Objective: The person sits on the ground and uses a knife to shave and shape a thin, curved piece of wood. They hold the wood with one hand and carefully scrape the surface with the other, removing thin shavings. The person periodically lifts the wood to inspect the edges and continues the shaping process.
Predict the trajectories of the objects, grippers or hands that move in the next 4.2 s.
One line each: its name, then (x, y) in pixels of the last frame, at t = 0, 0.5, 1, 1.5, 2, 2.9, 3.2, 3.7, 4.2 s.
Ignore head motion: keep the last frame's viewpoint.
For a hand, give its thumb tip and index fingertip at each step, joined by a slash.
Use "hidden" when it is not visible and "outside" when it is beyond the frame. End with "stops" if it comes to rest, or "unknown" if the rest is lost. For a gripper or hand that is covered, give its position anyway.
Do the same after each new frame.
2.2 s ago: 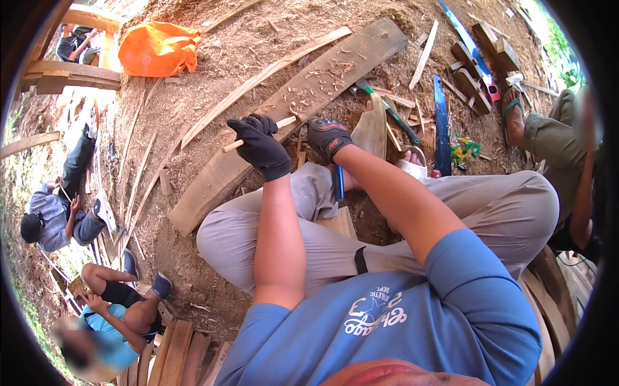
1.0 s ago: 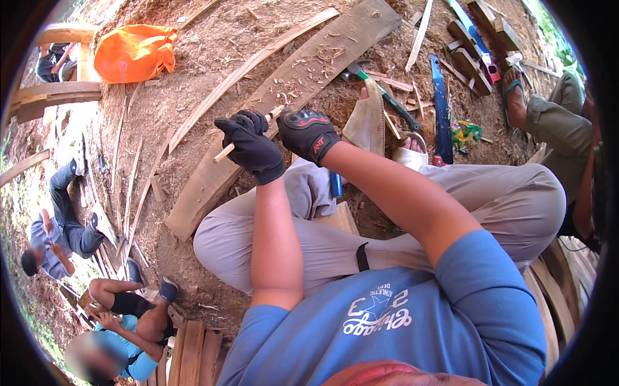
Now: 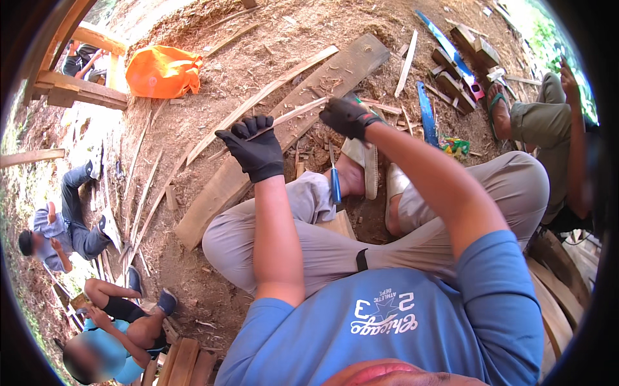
thin wooden stick: (272, 124) (315, 102) (260, 112) (301, 98) (290, 119) (387, 118) (324, 114) (306, 142) (304, 140)
dark-bladed knife: (321, 99) (394, 38) outside (426, 7) (408, 6) (410, 34) (391, 41) (336, 105) (315, 127)
left hand: (214, 131)/(247, 139) (243, 124)/(281, 99) (203, 130)/(244, 129) (236, 125)/(255, 126) (228, 165)/(241, 149) (375, 167)/(390, 164) (324, 148)/(341, 154) (304, 139)/(315, 140) (303, 135)/(317, 140)
right hand: (329, 120)/(331, 120) (390, 59)/(397, 63) (356, 14)/(365, 37) (412, 26)/(413, 44) (404, 38)/(400, 38) (409, 54)/(407, 55) (406, 65)/(396, 59) (340, 118)/(339, 117) (321, 128)/(326, 126)

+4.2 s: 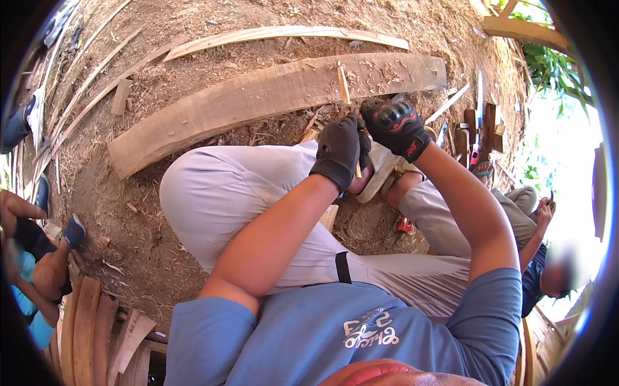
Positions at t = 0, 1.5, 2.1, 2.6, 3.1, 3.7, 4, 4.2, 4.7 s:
thin wooden stick: (349, 118) (351, 123) (353, 126) (350, 126) (354, 130) (352, 133) (355, 132) (354, 129) (348, 128)
dark-bladed knife: (360, 108) (352, 115) (364, 85) (351, 113) (361, 87) (358, 91) (361, 83) (356, 102) (345, 94)
left hand: (352, 113)/(364, 127) (352, 121)/(363, 131) (352, 123)/(363, 136) (351, 122)/(360, 136) (351, 127)/(363, 141) (351, 130)/(359, 144) (354, 129)/(364, 142) (355, 126)/(363, 139) (347, 126)/(352, 143)
right hand: (366, 114)/(371, 115) (363, 125)/(366, 125) (374, 93)/(374, 95) (362, 122)/(367, 123) (371, 96)/(372, 97) (363, 102)/(366, 104) (372, 94)/(375, 97) (364, 108)/(366, 108) (356, 105)/(359, 105)

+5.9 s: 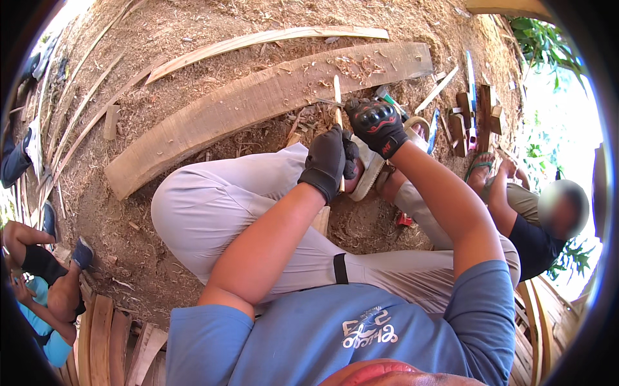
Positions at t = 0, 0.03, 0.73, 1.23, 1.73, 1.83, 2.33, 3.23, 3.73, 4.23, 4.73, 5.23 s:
thin wooden stick: (339, 129) (339, 129) (344, 133) (345, 135) (345, 133) (345, 133) (347, 135) (352, 137) (347, 135) (341, 134) (334, 131) (345, 130)
dark-bladed knife: (340, 104) (340, 104) (345, 101) (347, 83) (346, 101) (344, 96) (349, 83) (354, 82) (348, 112) (339, 105) (333, 101) (339, 101)
left hand: (337, 125)/(348, 137) (337, 126)/(348, 137) (343, 127)/(354, 141) (343, 130)/(354, 142) (346, 129)/(357, 140) (346, 130)/(356, 140) (352, 131)/(359, 138) (349, 129)/(356, 137) (347, 130)/(354, 139) (344, 128)/(351, 141) (336, 118)/(347, 129) (343, 110)/(353, 123)
right hand: (357, 115)/(359, 116) (357, 113)/(358, 113) (357, 110)/(361, 111) (361, 89)/(360, 88) (360, 108)/(364, 111) (359, 105)/(362, 107) (364, 89)/(364, 89) (365, 91)/(364, 93) (363, 119)/(367, 123) (354, 114)/(356, 114) (341, 119)/(343, 112) (348, 119)/(352, 116)

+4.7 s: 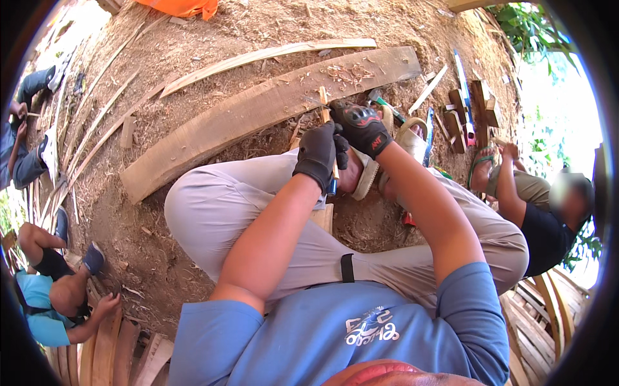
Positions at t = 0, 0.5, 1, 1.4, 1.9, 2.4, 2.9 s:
thin wooden stick: (329, 131) (339, 130) (340, 131) (341, 132) (343, 136) (343, 134) (336, 130)
dark-bladed knife: (327, 106) (333, 107) (339, 99) (334, 111) (338, 100) (405, 119) (466, 69)
left hand: (330, 120)/(340, 129) (335, 112)/(345, 122) (339, 115)/(348, 126) (335, 113)/(347, 125) (339, 117)/(350, 129) stops
right hand: (335, 122)/(337, 116) (343, 122)/(347, 120) (352, 105)/(354, 104) (343, 121)/(347, 119) (352, 107)/(355, 109) (416, 130)/(410, 118) (481, 84)/(476, 65)

